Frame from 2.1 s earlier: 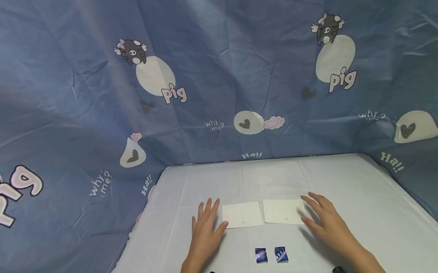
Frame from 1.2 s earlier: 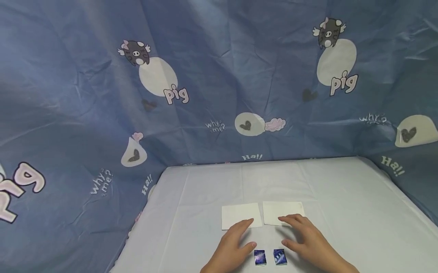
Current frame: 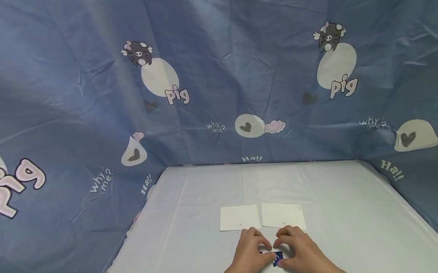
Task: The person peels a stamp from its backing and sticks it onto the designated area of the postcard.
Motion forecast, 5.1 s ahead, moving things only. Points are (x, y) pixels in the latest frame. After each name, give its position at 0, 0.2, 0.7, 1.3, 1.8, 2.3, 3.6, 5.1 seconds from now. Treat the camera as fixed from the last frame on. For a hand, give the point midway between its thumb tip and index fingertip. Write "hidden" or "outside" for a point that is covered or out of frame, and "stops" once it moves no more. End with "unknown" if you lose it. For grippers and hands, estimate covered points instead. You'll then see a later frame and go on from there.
blue patterned stamp: (278, 259) (278, 258) (277, 257) (277, 258) (278, 258) (280, 258) (277, 239) (274, 237)
left hand: (270, 253) (271, 254) (269, 253) (268, 254) (269, 254) (270, 254) (268, 239) (269, 235)
right hand: (270, 256) (271, 257) (271, 256) (269, 255) (271, 256) (273, 255) (273, 239) (269, 237)

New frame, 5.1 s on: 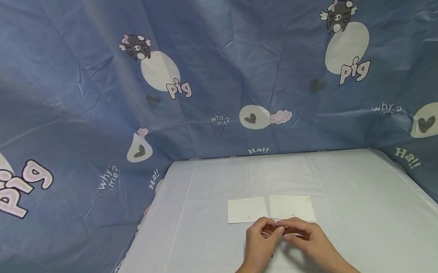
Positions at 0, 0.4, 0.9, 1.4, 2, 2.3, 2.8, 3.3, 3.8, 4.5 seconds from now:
blue patterned stamp: (282, 229) (282, 230) (281, 230) (282, 231) (282, 231) (281, 231) (280, 231) (272, 228) (271, 228) (276, 233)
white stamp backing paper: hidden hidden hidden hidden hidden hidden (285, 233) (282, 231) (281, 252) (281, 252)
left hand: (277, 227) (277, 228) (278, 230) (279, 231) (278, 230) (278, 231) (274, 234) (266, 231) (264, 232) (271, 233)

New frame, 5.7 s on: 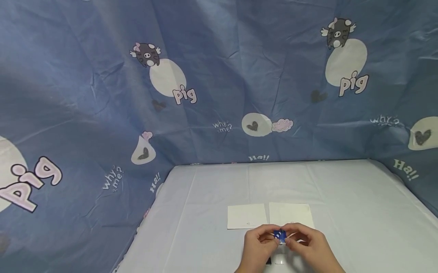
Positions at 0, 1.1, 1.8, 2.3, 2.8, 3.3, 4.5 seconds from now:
blue patterned stamp: (280, 236) (282, 235) (286, 230) (295, 223) (298, 218) (299, 212) (303, 208)
left hand: (276, 234) (274, 233) (270, 224) (267, 212) (268, 208) (270, 209) (271, 218)
right hand: (278, 234) (279, 232) (284, 229) (293, 221) (295, 216) (297, 210) (300, 207)

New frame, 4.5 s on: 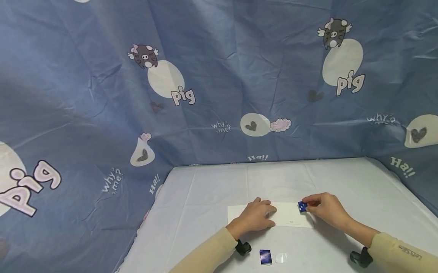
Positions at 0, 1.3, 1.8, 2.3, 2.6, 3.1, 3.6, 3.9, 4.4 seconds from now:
right hand: (300, 206) (300, 207) (300, 208) (300, 208) (299, 205) (301, 209) (297, 214) (298, 218) (301, 222)

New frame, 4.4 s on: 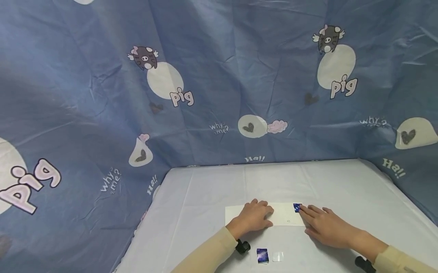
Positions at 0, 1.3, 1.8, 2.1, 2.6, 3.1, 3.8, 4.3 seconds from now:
left hand: (268, 218) (258, 213) (254, 220) (253, 228) (254, 238) (257, 248) (257, 254) (257, 255)
right hand: (297, 221) (285, 215) (275, 222) (268, 229) (262, 237) (259, 247) (259, 255) (260, 254)

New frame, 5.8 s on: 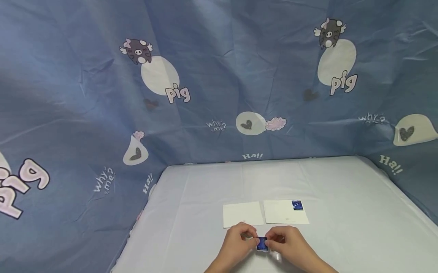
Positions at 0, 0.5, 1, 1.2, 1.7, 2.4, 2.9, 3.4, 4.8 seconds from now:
blue-purple stamp: (261, 243) (262, 237) (264, 232) stops
left hand: (255, 239) (254, 233) (255, 229) (258, 230) stops
right hand: (261, 242) (261, 239) (263, 231) stops

